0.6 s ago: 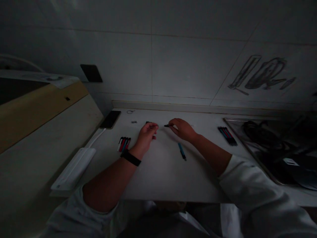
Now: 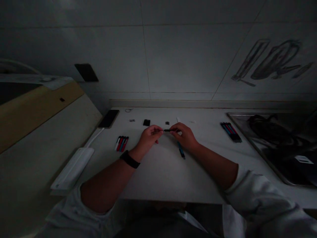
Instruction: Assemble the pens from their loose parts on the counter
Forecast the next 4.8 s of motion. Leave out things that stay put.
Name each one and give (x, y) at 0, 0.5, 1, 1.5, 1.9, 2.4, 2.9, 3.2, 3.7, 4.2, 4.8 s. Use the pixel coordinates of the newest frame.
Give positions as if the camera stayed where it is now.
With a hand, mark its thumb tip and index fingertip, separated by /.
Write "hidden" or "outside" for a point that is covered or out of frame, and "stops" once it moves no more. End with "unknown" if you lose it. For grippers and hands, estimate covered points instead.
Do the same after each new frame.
black pen grip section: (167, 130) (169, 132) (169, 133) (168, 132) (169, 132) (168, 132) (169, 133) (169, 133) (167, 137) (163, 128) (163, 128)
left hand: (163, 132)/(162, 131) (164, 133)/(162, 133) (164, 134)/(162, 133) (164, 134)/(163, 134) (164, 134)/(162, 133) (164, 134)/(163, 133) (164, 134)/(162, 133) (164, 134)/(162, 134) (165, 139)/(165, 137) (161, 131)/(161, 130) (161, 131)/(161, 131)
right hand: (170, 132)/(170, 131) (171, 133)/(169, 131) (170, 135)/(169, 132) (170, 135)/(169, 132) (170, 135)/(170, 131) (171, 135)/(171, 133) (172, 136)/(171, 133) (172, 136)/(171, 133) (170, 139)/(167, 137) (174, 124)/(172, 122) (173, 125)/(171, 126)

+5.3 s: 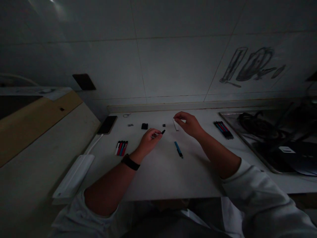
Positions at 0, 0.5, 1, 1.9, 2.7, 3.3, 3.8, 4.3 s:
white pen refill: hidden hidden hidden (178, 127) (173, 132) (170, 133) stops
right hand: (174, 120)/(174, 119) (170, 129)/(171, 130) (168, 132)/(169, 132) (183, 130)/(179, 130) (177, 132)/(175, 133) (174, 132)/(171, 134) (169, 138)/(166, 136) (170, 135)/(170, 136)

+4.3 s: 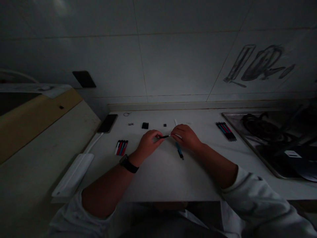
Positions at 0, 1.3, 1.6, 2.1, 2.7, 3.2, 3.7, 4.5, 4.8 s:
blue pen barrel: (179, 151) (180, 128) (178, 130) (172, 136) (170, 137) (170, 136) (168, 125) (168, 124) (170, 130)
black pen grip section: (165, 137) (160, 132) (160, 134) (163, 136) (162, 137) (163, 137) (158, 129) (159, 129) (160, 132)
white pen refill: (170, 136) (168, 130) (168, 131) hidden hidden hidden hidden hidden hidden
left hand: (163, 140)/(163, 137) (158, 135)/(159, 133) (159, 136)/(160, 134) (162, 137)/(163, 137) (163, 138)/(163, 139) (161, 136)/(160, 140) (156, 131)/(155, 132) (156, 131)/(155, 132) (158, 133)/(157, 134)
right hand: (171, 136)/(171, 136) (177, 130)/(174, 128) (176, 131)/(173, 129) (171, 137)/(168, 135) (170, 138)/(167, 137) (170, 137)/(167, 136) (177, 128)/(177, 120) (176, 128)/(174, 122) (176, 129)/(175, 124)

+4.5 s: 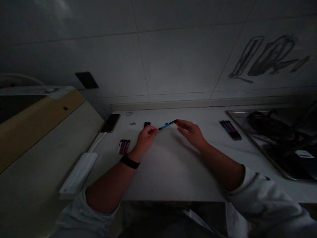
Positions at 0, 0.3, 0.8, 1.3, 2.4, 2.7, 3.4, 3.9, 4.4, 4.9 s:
blue pen barrel: (169, 124) (172, 129) (172, 129) (172, 129) (177, 124) (189, 123) (194, 121) (195, 121) (223, 124) (221, 129)
black pen grip section: (160, 128) (162, 131) (161, 132) (162, 132) (168, 127) (187, 133) (193, 132) (195, 132) (213, 135) (228, 138)
small metal pen tip: hidden hidden hidden hidden (164, 129) (186, 138) (192, 137) (194, 136) hidden hidden
left hand: (158, 131)/(157, 132) (159, 132)/(158, 133) (159, 130)/(159, 133) (161, 133)/(160, 133) (162, 135)/(161, 129) (162, 134)/(162, 132) (162, 135)/(163, 133) (163, 135)/(164, 135) stops
right hand: (178, 128)/(176, 121) (178, 128)/(177, 123) (178, 129)/(176, 127) (178, 128)/(177, 127) (183, 123)/(184, 122) (191, 117)/(191, 112) (194, 115)/(194, 112) (196, 114)/(196, 111) (220, 114)/(219, 109) (220, 123)/(218, 121)

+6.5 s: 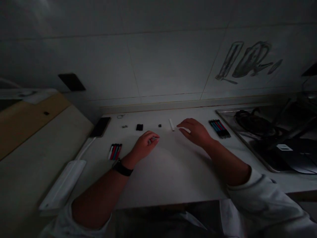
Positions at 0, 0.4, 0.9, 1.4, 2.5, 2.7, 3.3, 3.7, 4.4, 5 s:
red pen barrel: (118, 151) (118, 151) (118, 151) (119, 149) (161, 134) (158, 130) (158, 132) (159, 133) (160, 135) (162, 136)
small white pen clicker part: hidden hidden hidden (183, 122) (183, 122) (183, 122) (187, 121) (189, 120) (167, 129) hidden
left hand: (157, 139)/(159, 139) (154, 136)/(155, 131) (114, 145)/(117, 138) (121, 150)/(118, 145) (166, 138)/(165, 132) (161, 131)/(159, 131) (159, 132)/(158, 132) (159, 133)/(158, 132) (161, 137)/(162, 135) (162, 138)/(163, 137)
right hand: (181, 129)/(177, 127) (171, 144)/(168, 145) (171, 144)/(168, 145) (171, 145)/(168, 145) (169, 139)/(167, 139) (165, 137)/(164, 137) (192, 118)/(190, 116) (191, 123)/(190, 122) (169, 130)/(168, 130) (166, 134)/(165, 133)

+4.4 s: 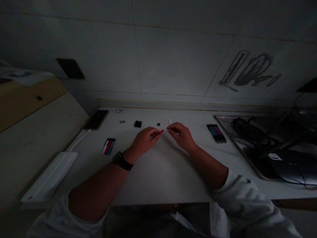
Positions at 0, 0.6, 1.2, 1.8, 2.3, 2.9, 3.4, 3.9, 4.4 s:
red pen barrel: (158, 134) (160, 135) (169, 138) (168, 154) stops
small metal pen tip: hidden hidden hidden hidden hidden (124, 112) (129, 112) (130, 112) (149, 124)
black pen grip section: (141, 124) (141, 124) (141, 124) (141, 124) (141, 124) (141, 124) (141, 124) (145, 124) (160, 127)
left hand: (159, 136)/(160, 134) (160, 137)/(161, 136) (153, 128)/(153, 124) (124, 125)/(125, 118) (124, 124)/(125, 123) (122, 112)/(123, 113) (129, 112)/(127, 114) (130, 113)/(129, 115) (148, 124)/(146, 125)
right hand: (169, 130)/(167, 129) (165, 134)/(164, 133) (169, 133)/(168, 132) (167, 145)/(166, 146) (167, 141)/(164, 141) (164, 135)/(161, 133) (147, 127)/(141, 123) (147, 125)/(145, 124) (161, 130)/(159, 126)

